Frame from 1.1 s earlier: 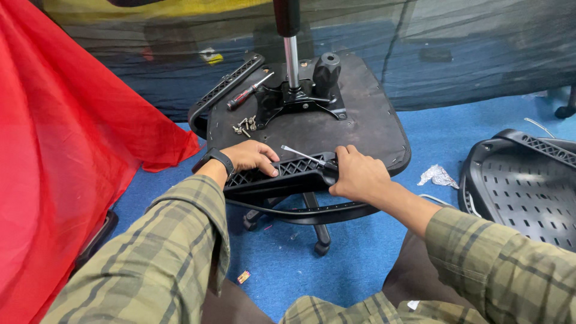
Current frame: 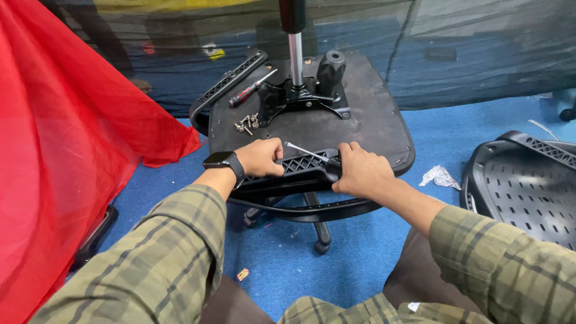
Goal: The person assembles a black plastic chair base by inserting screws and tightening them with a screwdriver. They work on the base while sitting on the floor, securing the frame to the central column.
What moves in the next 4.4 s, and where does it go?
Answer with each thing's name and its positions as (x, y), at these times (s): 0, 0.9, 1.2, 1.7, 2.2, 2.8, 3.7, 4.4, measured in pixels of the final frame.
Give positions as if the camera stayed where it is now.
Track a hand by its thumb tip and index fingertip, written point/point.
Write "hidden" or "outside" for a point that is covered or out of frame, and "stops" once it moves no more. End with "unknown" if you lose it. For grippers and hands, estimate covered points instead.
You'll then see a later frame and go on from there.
black-handled flathead screwdriver: (320, 158) (325, 163) (326, 164) (325, 162) (327, 161) (350, 148) (321, 176) (321, 175)
black lattice armrest: (288, 168) (282, 172) (283, 172) (282, 172) (285, 173) (315, 170) (333, 162) (333, 162)
long silver screw: hidden hidden (273, 143) (300, 147) stops
silver screw: hidden hidden hidden hidden (233, 183) (233, 183) (293, 190) (292, 188)
left hand: (279, 170)/(277, 157) (269, 145)/(265, 142) (268, 142)/(269, 139) (227, 151)/(227, 146) (232, 190)/(225, 174) (271, 209)/(259, 188) (292, 195)/(289, 195) (296, 197)/(290, 175)
right hand: (338, 187)/(346, 157) (337, 191)/(341, 156) (337, 191)/(342, 156) (338, 190)/(344, 157) (339, 189)/(344, 156) (361, 171)/(373, 154) (307, 189)/(308, 199) (304, 190)/(306, 199)

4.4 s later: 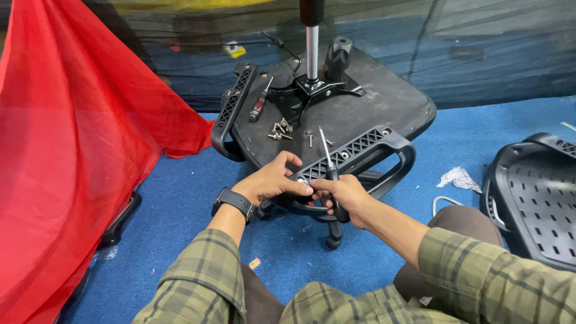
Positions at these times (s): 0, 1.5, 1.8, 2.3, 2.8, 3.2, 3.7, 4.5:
black-handled flathead screwdriver: (331, 169) (330, 171) (326, 172) (372, 126) (375, 135) (381, 134) (382, 128) (375, 127)
silver screw: (301, 181) (283, 146) stops
left hand: (305, 189)/(300, 168) (285, 163)/(274, 158) (297, 202)/(286, 179) (295, 203)/(287, 180) (296, 207)/(287, 182) (304, 217)/(295, 193) (295, 203)/(291, 178) (290, 202)/(281, 180)
right hand: (313, 183)/(315, 192) (317, 183)/(317, 192) (317, 187)/(317, 194) (377, 153)/(376, 139) (392, 154)/(390, 122) (393, 158)/(400, 128) (391, 153)/(398, 126) (384, 150)/(389, 128)

